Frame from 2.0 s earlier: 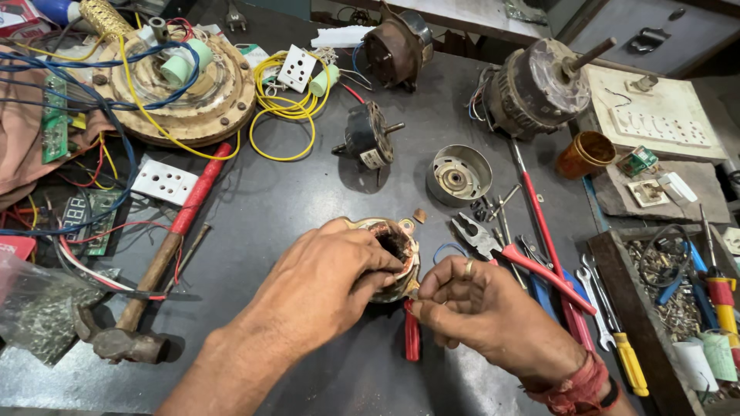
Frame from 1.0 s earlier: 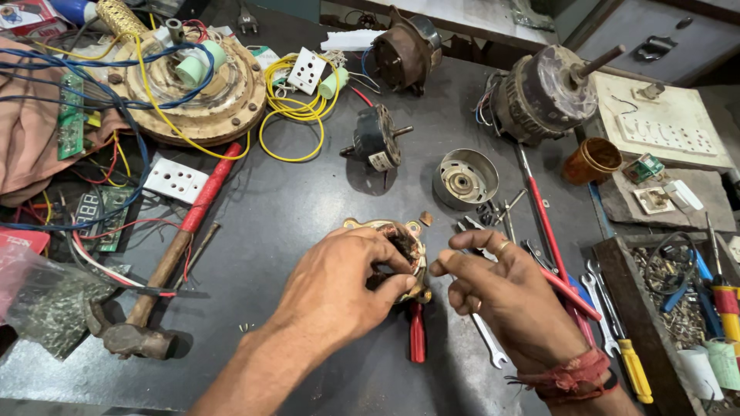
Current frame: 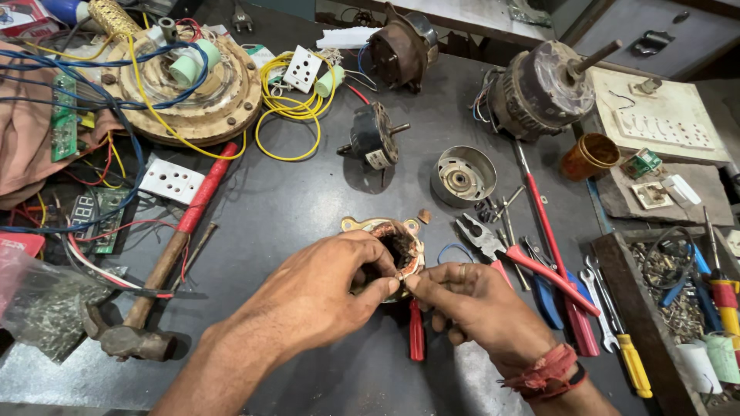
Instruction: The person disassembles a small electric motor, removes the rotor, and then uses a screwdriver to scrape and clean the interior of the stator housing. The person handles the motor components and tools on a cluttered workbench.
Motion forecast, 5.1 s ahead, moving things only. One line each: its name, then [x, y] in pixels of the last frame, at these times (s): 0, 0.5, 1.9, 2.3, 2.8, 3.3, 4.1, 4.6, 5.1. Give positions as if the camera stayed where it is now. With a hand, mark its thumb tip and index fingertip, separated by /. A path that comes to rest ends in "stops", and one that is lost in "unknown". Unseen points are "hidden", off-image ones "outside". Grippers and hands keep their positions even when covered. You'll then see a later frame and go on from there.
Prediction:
left hand: [396, 292]/[390, 275] [386, 291]/[386, 275] [383, 302]/[381, 277] [384, 300]/[381, 277] [383, 299]/[382, 280] [386, 296]/[384, 279] [386, 297]/[381, 285] [387, 299]/[383, 285] [394, 250]/[393, 243]
right hand: [416, 285]/[420, 306] [429, 277]/[425, 274] [429, 246]/[421, 250] [409, 283]/[409, 298] [436, 275]/[417, 291] [418, 283]/[417, 278] [433, 265]/[429, 243] [430, 258]/[427, 252] [451, 241]/[441, 241]

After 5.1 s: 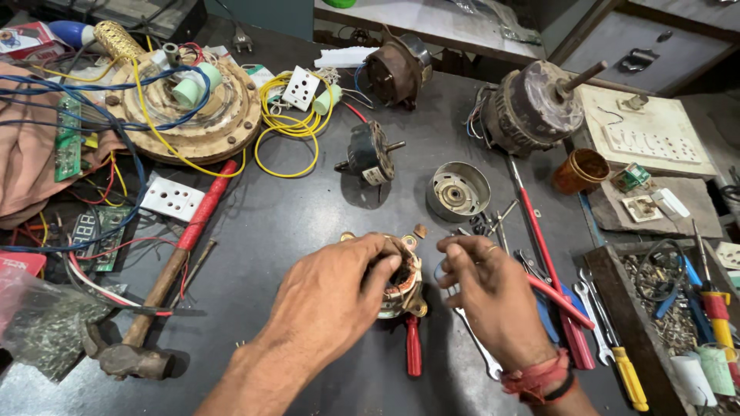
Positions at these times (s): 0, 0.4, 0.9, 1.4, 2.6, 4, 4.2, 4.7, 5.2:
small red-handled screwdriver: [413, 333] [419, 325] [484, 281] [486, 313] [477, 302] [458, 302] [450, 302] stops
left hand: [394, 264]/[393, 257] [413, 279]/[410, 263] [411, 266]/[399, 256] [414, 265]/[401, 254] [411, 278]/[407, 237] stops
right hand: [449, 254]/[439, 254] [398, 330]/[423, 301] [476, 303]/[470, 288] [458, 321]/[454, 291] [443, 330]/[437, 284] [429, 289]/[425, 287] [433, 287]/[425, 293] [426, 292]/[430, 291] [429, 286]/[422, 297]

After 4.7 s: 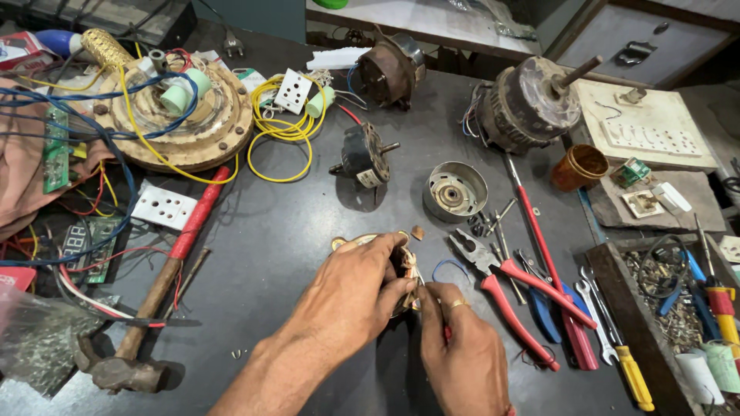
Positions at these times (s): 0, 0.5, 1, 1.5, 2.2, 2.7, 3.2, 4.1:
small red-handled screwdriver: [441, 324] [437, 321] [433, 335] [435, 334] [435, 336] [470, 305] [463, 322] [435, 321]
right hand: [421, 298]/[425, 295] [424, 291]/[418, 301] [435, 287]/[418, 299] [434, 286]/[421, 303] [435, 286]/[419, 296] [450, 283]/[448, 275] [433, 299]/[432, 275] [423, 305]/[421, 280]

